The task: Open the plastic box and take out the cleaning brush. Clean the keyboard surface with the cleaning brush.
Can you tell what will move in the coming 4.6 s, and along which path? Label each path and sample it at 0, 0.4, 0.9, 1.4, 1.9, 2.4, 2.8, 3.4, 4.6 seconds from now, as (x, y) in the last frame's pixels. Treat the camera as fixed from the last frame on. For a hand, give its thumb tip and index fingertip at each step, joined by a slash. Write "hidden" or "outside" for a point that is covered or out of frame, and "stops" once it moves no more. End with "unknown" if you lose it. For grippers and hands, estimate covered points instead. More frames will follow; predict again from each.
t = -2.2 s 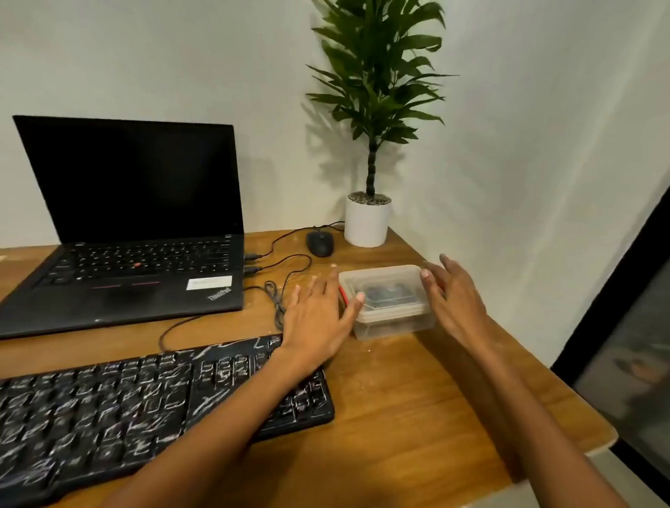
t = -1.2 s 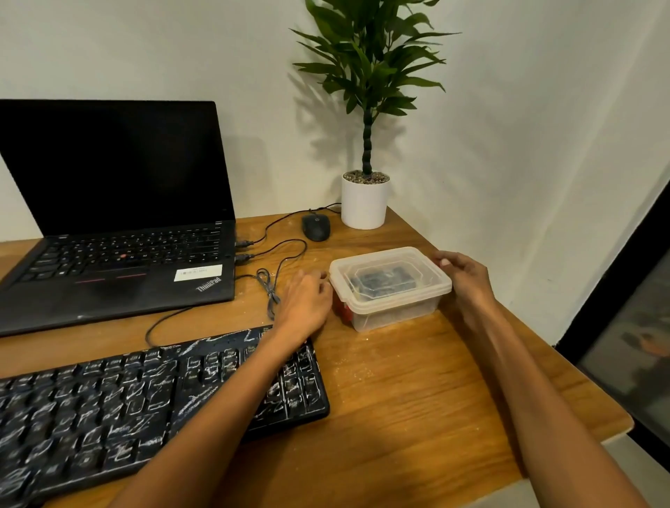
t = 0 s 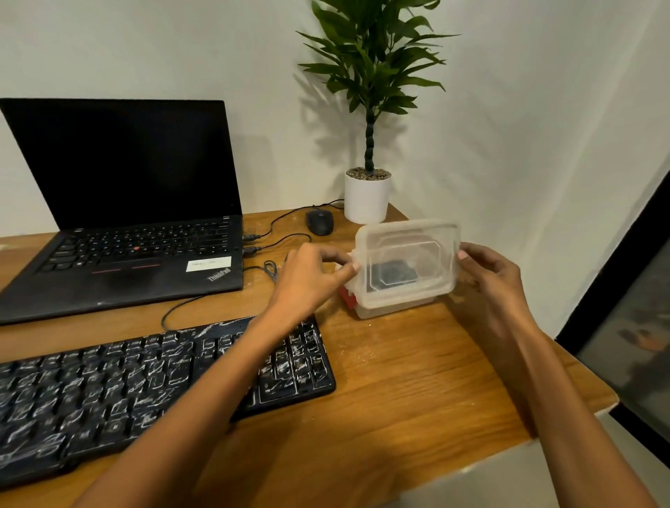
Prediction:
translucent plastic lid: (406, 263) (432, 313) (428, 337) (420, 332) stops
black cleaning brush: (393, 274) (393, 274) (393, 274) (393, 274) (388, 274) (331, 255) (195, 309) (35, 379) outside
left hand: (358, 262)/(357, 261) (374, 334)/(377, 323) (371, 361)/(378, 352) (380, 281)/(370, 254) (381, 284)/(367, 263) (324, 278)/(317, 238) (180, 333)/(176, 283) (27, 388)/(38, 359) outside
right hand: (454, 253)/(453, 244) (485, 283)/(474, 289) (471, 321)/(464, 309) (410, 255)/(409, 245) (390, 262)/(395, 249) (335, 237)/(341, 229) (190, 299)/(194, 291) (31, 377)/(23, 345) outside

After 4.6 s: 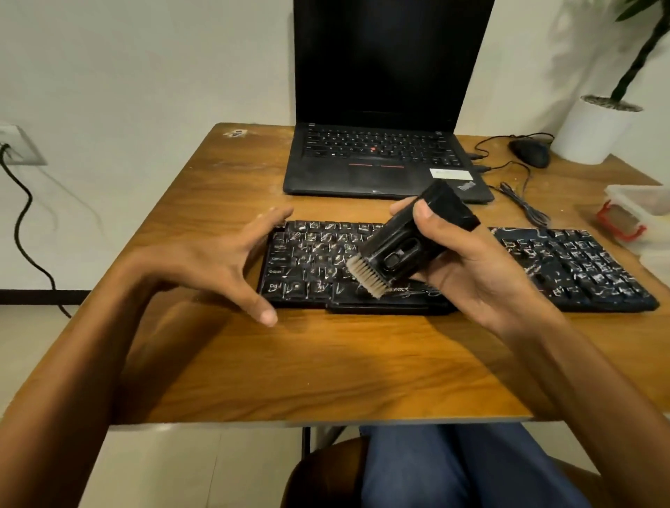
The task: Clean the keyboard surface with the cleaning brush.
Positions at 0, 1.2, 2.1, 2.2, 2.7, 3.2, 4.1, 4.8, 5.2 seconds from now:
black cleaning brush: (412, 239) (311, 233) (275, 241) (275, 204) (294, 232) (307, 239) (300, 194) (297, 222) (302, 188)
left hand: (274, 324)/(301, 202) (272, 313)/(294, 235) (271, 322)/(294, 259) (272, 315)/(290, 243) (274, 316)/(296, 237) (271, 310)/(293, 227) (271, 308)/(288, 217) (273, 318)/(296, 230) (278, 312)/(294, 219)
right hand: (421, 217)/(394, 211) (274, 254)/(293, 245) (241, 244)/(259, 235) (242, 223)/(269, 218) (264, 255)/(268, 241) (277, 258)/(280, 247) (266, 204)/(287, 197) (270, 233)/(280, 224) (272, 199)/(291, 196)

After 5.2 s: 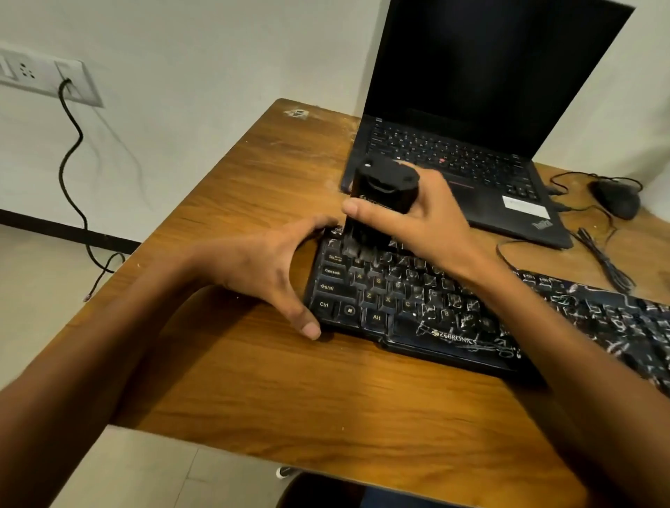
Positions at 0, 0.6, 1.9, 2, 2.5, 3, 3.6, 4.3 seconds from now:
black cleaning brush: (379, 199) (374, 211) (383, 193) (366, 206) (349, 200) (396, 202) (372, 190) (369, 176)
left hand: (323, 336)/(353, 228) (316, 335)/(353, 231) (347, 294)/(342, 219) (352, 298)/(354, 271) (345, 299)/(349, 285) (349, 294)/(358, 253) stops
right hand: (343, 205)/(359, 203) (356, 191)/(359, 191) (355, 187)/(363, 188) (343, 191)/(357, 197) (326, 191)/(343, 191) (366, 205)/(372, 200) (338, 201)/(354, 198) (337, 182)/(360, 182)

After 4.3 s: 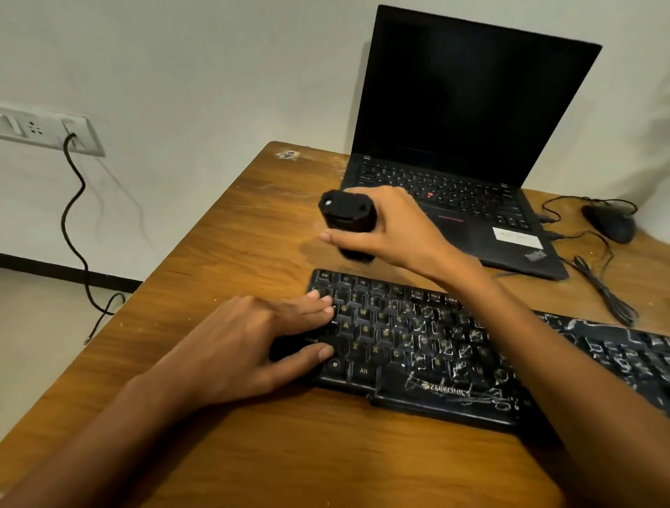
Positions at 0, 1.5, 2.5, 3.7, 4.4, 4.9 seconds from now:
black cleaning brush: (350, 224) (342, 243) (385, 330) (376, 319) (445, 315) (412, 311)
left hand: (332, 351)/(341, 303) (332, 352)/(338, 301) (344, 372)/(355, 343) (334, 368)/(350, 333) (333, 369)/(343, 326) (334, 372)/(344, 325)
right hand: (318, 232)/(341, 230) (323, 236)/(333, 232) (348, 355)/(348, 325) (344, 326)/(354, 301) (410, 323)/(415, 302) (379, 313)/(383, 293)

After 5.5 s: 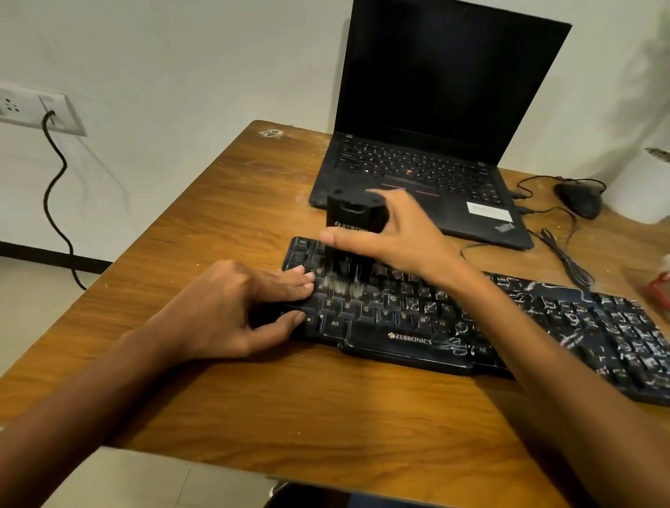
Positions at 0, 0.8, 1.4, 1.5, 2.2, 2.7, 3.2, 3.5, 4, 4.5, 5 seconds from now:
black cleaning brush: (353, 237) (416, 243) (397, 224) (396, 228) (397, 204) (411, 217) (396, 219) (381, 235) (446, 231) (525, 317) (515, 316)
left hand: (306, 320)/(318, 280) (342, 325)/(349, 305) (352, 330)/(361, 306) (354, 331)/(361, 307) (359, 343)/(355, 319) (360, 358)/(362, 298) (357, 359)/(363, 297) (357, 357)/(361, 296) (357, 357)/(360, 298) (383, 380)/(390, 311) (380, 378)/(385, 317)
right hand: (318, 237)/(336, 232) (380, 253)/(394, 240) (362, 231)/(374, 222) (364, 228)/(369, 221) (365, 205)/(382, 205) (376, 221)/(395, 217) (367, 222)/(372, 218) (355, 225)/(366, 222) (416, 230)/(416, 226) (499, 330)/(479, 306) (481, 331)/(467, 306)

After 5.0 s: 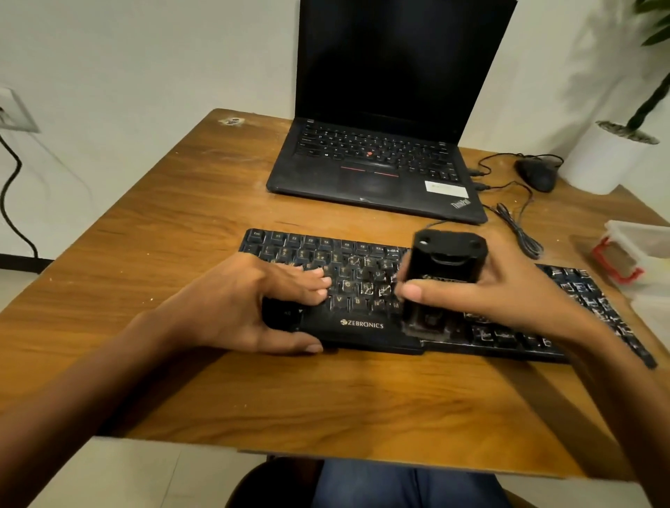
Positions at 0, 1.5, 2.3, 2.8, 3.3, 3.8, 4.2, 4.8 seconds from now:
black cleaning brush: (441, 281) (345, 261) (352, 226) (363, 233) (431, 246) (434, 252) (363, 245) (410, 220)
left hand: (322, 350)/(332, 293) (315, 335)/(320, 293) (314, 330)/(314, 286) stops
right hand: (407, 296)/(401, 275) (306, 287)/(311, 267) (312, 233)/(334, 230) (323, 242)/(348, 232) (393, 260)/(411, 244) (415, 259)/(405, 240) (330, 245)/(345, 231) (374, 229)/(384, 216)

